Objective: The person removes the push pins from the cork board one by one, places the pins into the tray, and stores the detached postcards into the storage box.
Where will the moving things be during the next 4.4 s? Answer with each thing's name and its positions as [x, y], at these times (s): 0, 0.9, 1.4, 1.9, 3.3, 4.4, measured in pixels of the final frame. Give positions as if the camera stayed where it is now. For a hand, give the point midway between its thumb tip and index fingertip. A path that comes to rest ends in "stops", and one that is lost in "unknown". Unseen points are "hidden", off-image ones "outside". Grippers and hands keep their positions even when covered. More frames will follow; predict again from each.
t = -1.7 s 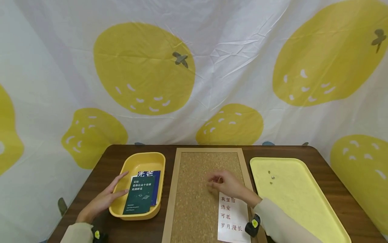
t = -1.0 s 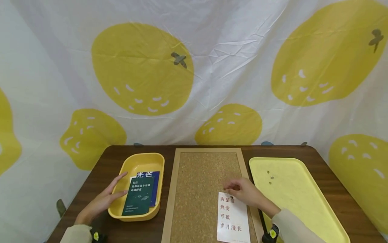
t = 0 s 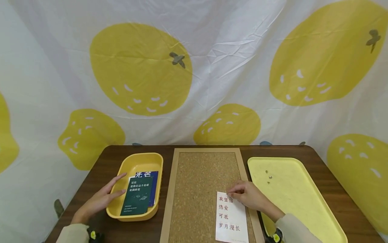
left hand: [133, 178] [137, 169] [153, 171] [165, 176] [204, 215] [221, 223]

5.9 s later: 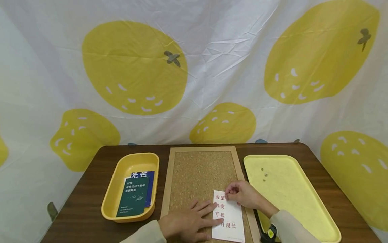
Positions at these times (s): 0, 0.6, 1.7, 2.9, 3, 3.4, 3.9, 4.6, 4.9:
small metal push pin: [227, 195] [227, 195] [227, 195] [227, 193] [227, 192] [227, 192] [227, 191] [233, 188] [237, 187]
right hand: [227, 193] [227, 193] [226, 193] [227, 191] [228, 191] [228, 189] [227, 189] [233, 185] [236, 183]

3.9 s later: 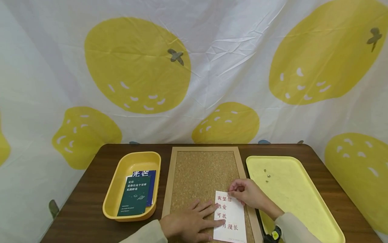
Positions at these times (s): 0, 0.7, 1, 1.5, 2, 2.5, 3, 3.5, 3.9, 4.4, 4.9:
small metal push pin: [229, 192] [235, 189] [239, 188] [246, 185] [257, 183] [260, 184] [260, 184] [260, 185] hidden hidden hidden
right hand: [229, 190] [235, 186] [239, 184] [247, 182] [256, 179] [260, 181] [259, 181] [258, 181] [258, 180] [247, 181] [239, 186]

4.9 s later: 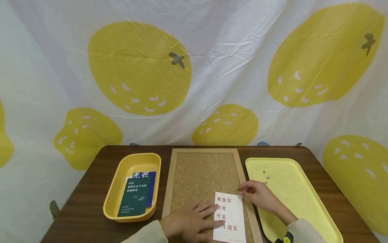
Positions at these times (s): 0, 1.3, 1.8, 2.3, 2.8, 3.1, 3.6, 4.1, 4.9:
right hand: [238, 187] [235, 192] [234, 191] [233, 190] [235, 193] [234, 195] stops

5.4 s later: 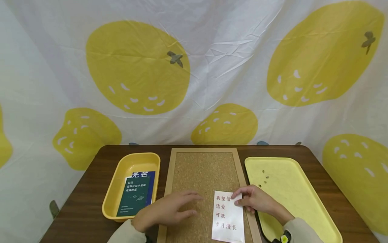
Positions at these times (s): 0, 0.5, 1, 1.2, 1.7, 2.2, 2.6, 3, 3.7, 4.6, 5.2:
white postcard with red Chinese writing: [228, 216] [228, 216] [228, 216] [228, 217] [228, 217] [228, 216] [228, 217] [228, 217] [228, 216] [228, 212] [219, 205]
left hand: [202, 200] [184, 190] [161, 178] [154, 177] [138, 174] [127, 171] [124, 174] [127, 179] stops
right hand: [233, 197] [233, 197] [233, 197] [233, 197] [233, 197] [233, 197] [233, 197] [233, 197] [233, 196] [232, 193] [224, 184]

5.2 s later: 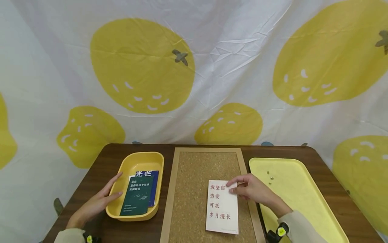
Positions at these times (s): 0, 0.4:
white postcard with red Chinese writing: [222, 206] [214, 200]
right hand: [228, 185] [219, 180]

